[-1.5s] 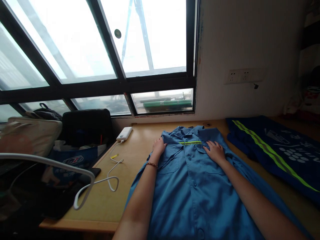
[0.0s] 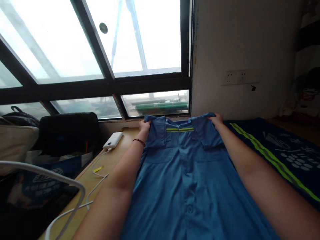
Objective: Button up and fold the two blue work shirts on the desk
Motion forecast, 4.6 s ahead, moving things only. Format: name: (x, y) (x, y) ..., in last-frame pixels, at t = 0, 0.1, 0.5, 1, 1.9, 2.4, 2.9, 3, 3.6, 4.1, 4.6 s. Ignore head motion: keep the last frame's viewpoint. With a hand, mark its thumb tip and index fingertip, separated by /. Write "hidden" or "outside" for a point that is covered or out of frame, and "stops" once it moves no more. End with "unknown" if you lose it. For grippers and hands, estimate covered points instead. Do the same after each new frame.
light blue work shirt with neon stripe: (187, 179) (189, 172) (194, 187) (202, 203) (204, 206) (205, 219) (205, 222) (205, 223) (205, 222) (204, 216) (201, 215)
right hand: (206, 118)/(209, 115) (209, 109)/(211, 106) (230, 143)/(229, 130) (237, 170)/(222, 158) (318, 235)/(279, 209) (252, 233)/(244, 218) outside/(243, 230) outside/(247, 237) (229, 211)/(234, 219) (237, 199)/(233, 203) outside/(272, 225)

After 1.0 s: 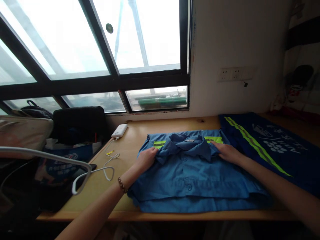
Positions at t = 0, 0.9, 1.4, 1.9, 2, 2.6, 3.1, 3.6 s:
light blue work shirt with neon stripe: (193, 172) (194, 175) (193, 178) stops
left hand: (153, 156)/(158, 153) (126, 198)/(138, 183) (185, 212)/(185, 203) unknown
right hand: (221, 150)/(210, 142) (274, 191)/(251, 177) (223, 184)/(221, 179) (221, 191)/(218, 183) (221, 195)/(220, 186) (209, 172)/(212, 178) (218, 168)/(215, 171) (241, 191)/(241, 184)

